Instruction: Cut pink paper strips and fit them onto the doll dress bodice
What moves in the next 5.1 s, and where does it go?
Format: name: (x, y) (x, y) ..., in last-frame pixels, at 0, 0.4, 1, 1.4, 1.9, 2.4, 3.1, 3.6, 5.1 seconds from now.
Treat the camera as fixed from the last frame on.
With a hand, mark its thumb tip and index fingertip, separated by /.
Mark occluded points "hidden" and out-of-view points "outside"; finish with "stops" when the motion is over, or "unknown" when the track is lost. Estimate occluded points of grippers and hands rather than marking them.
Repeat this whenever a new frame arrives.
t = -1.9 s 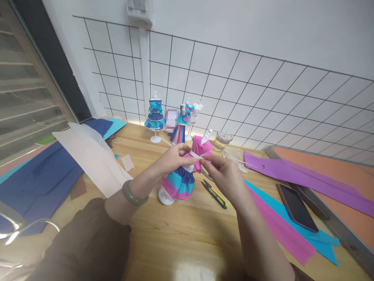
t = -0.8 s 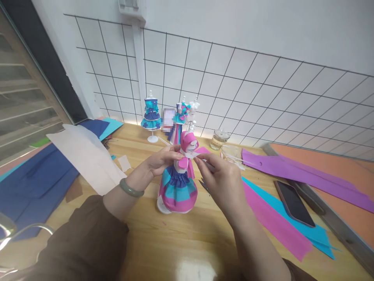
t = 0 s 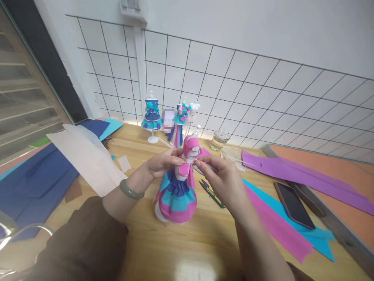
mini mannequin in pink-bodice paper dress: (183, 176) (189, 176) (183, 174) (182, 174) (182, 169) (179, 160) (186, 154) (190, 154) (192, 155)
white tape roll: hidden hidden (193, 183) (191, 184) (187, 182) (186, 169) (187, 175) (181, 179) (176, 180)
left hand: (186, 164)/(195, 157) (191, 161)/(196, 149) (194, 166)/(198, 148) (193, 165)/(200, 151) (191, 162)/(199, 141) (186, 153)/(193, 141) (190, 154)/(194, 140) (194, 153)/(193, 141) (192, 154)/(192, 148)
right hand: (199, 162)/(194, 166) (201, 162)/(201, 168) (199, 163)/(195, 173) (197, 167)/(194, 177) (196, 168)/(196, 181) (198, 163)/(195, 164) (191, 165)/(184, 166) (190, 168)/(182, 165) (190, 165)/(187, 164)

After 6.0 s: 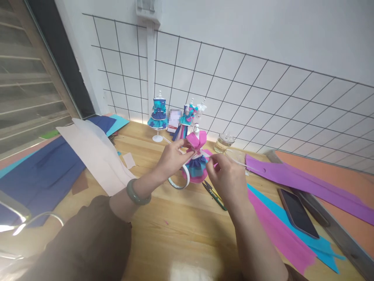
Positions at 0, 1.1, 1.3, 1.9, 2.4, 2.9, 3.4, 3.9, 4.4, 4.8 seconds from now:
mini mannequin in pink-bodice paper dress: (196, 158) (200, 167) (205, 172) (204, 167) (206, 166) (200, 165) (200, 167) (223, 188) (222, 178) (208, 167)
white tape roll: (179, 176) (176, 181) (181, 187) (184, 181) (184, 179) (183, 176) (182, 178) (195, 205) (199, 195) (193, 184)
left hand: (198, 152)/(196, 147) (202, 158)/(203, 154) (205, 165)/(208, 163) (206, 161)/(209, 156) (211, 167)/(203, 158) (203, 160)/(203, 154) (203, 164)/(207, 160) (220, 195)/(233, 178) (220, 185)/(214, 180) (213, 169)/(197, 170)
right hand: (212, 161)/(209, 164) (213, 155)/(217, 141) (214, 156)/(215, 142) (217, 153)/(212, 145) (209, 155)/(213, 146) (210, 163)/(213, 148) (219, 160)/(218, 165) (215, 158)/(214, 160) (225, 152)/(222, 146) (226, 156)/(227, 145)

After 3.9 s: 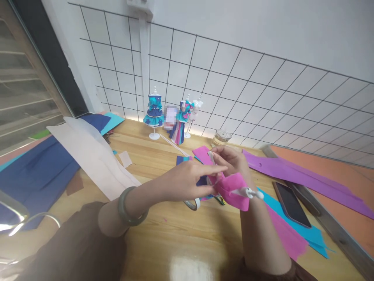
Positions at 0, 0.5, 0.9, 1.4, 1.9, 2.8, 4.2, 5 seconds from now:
mini mannequin in pink-bodice paper dress: (219, 184) (218, 173) (204, 164) (202, 161) (200, 159) (201, 161) stops
white tape roll: (192, 201) (195, 191) (189, 181) (184, 178) (184, 176) (182, 179) stops
yellow and black thread snips: (218, 198) (218, 198) (218, 198) (218, 198) (213, 189) (213, 169) stops
left hand: (216, 191)/(230, 173) (217, 181)/(210, 176) (209, 165)/(194, 167) (204, 161)/(192, 164) (201, 157)/(194, 161) (204, 159)/(197, 165) (207, 161)/(196, 164) (208, 165)/(204, 158)
right hand: (212, 154)/(210, 156) (221, 148)/(219, 142) (222, 152)/(223, 141) (233, 147)/(226, 138) (215, 194)/(216, 199) (215, 162)/(221, 180) (210, 159)/(203, 174) (215, 165)/(208, 178)

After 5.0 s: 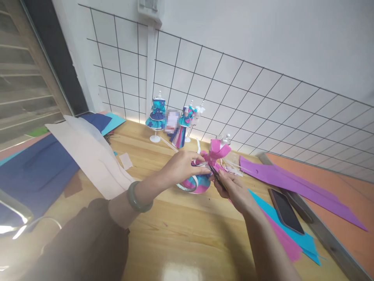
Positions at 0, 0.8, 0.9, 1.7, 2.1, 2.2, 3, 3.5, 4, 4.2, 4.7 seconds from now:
mini mannequin in pink-bodice paper dress: (207, 165) (210, 166) (211, 166) (210, 166) (210, 167) (210, 167) (200, 177) (198, 178) (199, 180) stops
white tape roll: (187, 183) (189, 184) (189, 184) (179, 170) (170, 168) (168, 166) (146, 168) stops
yellow and black thread snips: (217, 176) (219, 207) stops
left hand: (212, 172)/(208, 164) (213, 175)/(209, 163) (213, 174)/(210, 165) (199, 154)/(191, 159) (190, 148)/(185, 146) (187, 147)/(182, 144) (208, 170)/(211, 153) (205, 168)/(210, 159) (206, 171)/(210, 161) (209, 166)/(211, 154) (199, 148)/(206, 145)
right hand: (218, 171)/(210, 184) (219, 179)/(223, 166) (216, 169)/(224, 152) (220, 157)/(220, 152) (221, 157)/(220, 153) (221, 157)/(220, 153) (208, 162)/(208, 152) (206, 170)/(206, 155) (217, 161)/(220, 142) (215, 161)/(218, 142) (213, 164)/(217, 142)

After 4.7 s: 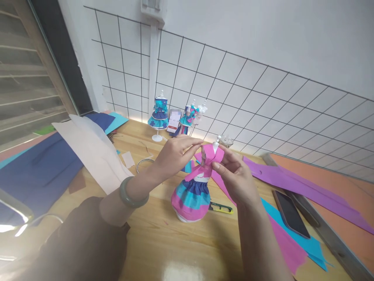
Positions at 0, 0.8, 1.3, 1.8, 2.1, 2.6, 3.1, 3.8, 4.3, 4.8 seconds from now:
mini mannequin in pink-bodice paper dress: (199, 181) (199, 182) (199, 181) (198, 180) (199, 182) (199, 183) (202, 179) (202, 176) (205, 173) (210, 168)
left hand: (201, 147)/(208, 143) (199, 149)/(205, 147) (197, 149)/(203, 149) (208, 151)/(207, 138) (210, 152)/(213, 146) (210, 150)/(210, 149) (212, 154)/(214, 146) (214, 170)/(219, 158) (210, 173)/(217, 151) (202, 167)/(208, 158)
right hand: (215, 163)/(219, 141) (214, 164)/(219, 142) (214, 163)/(217, 141) (212, 164)/(216, 141) (221, 157)/(216, 146) (223, 156)/(215, 151) (229, 155)/(223, 147) (228, 155)/(223, 146) (231, 153)/(225, 145) (238, 152)/(233, 143)

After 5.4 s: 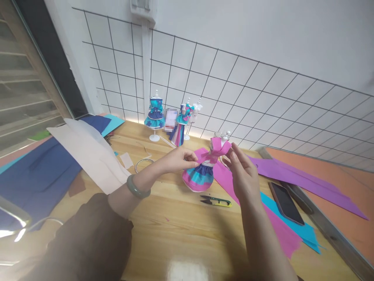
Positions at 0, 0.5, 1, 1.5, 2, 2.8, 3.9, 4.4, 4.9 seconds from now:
mini mannequin in pink-bodice paper dress: (206, 165) (206, 165) (206, 165) (205, 166) (205, 165) (204, 163) (205, 163) (196, 164) (196, 165)
yellow and black thread snips: (216, 201) (213, 202) (223, 190) (212, 173) (210, 169) (217, 183) (218, 214) stops
small pink paper scrap: hidden hidden hidden hidden hidden (194, 165) (175, 193) stops
left hand: (200, 166)/(200, 167) (205, 163)/(202, 166) (205, 164)/(201, 168) (203, 163)/(200, 168) (203, 162)/(199, 168) (197, 170)/(196, 171) (186, 157)/(183, 159) (192, 147)/(193, 149) (203, 159)/(202, 149)
right hand: (233, 154)/(233, 143) (221, 211)/(214, 201) (228, 190)/(229, 204) (215, 169)/(212, 181) (213, 165)/(208, 177) (220, 182)/(218, 197) (227, 131)/(220, 134) (214, 125)/(216, 135) (208, 126)/(212, 135)

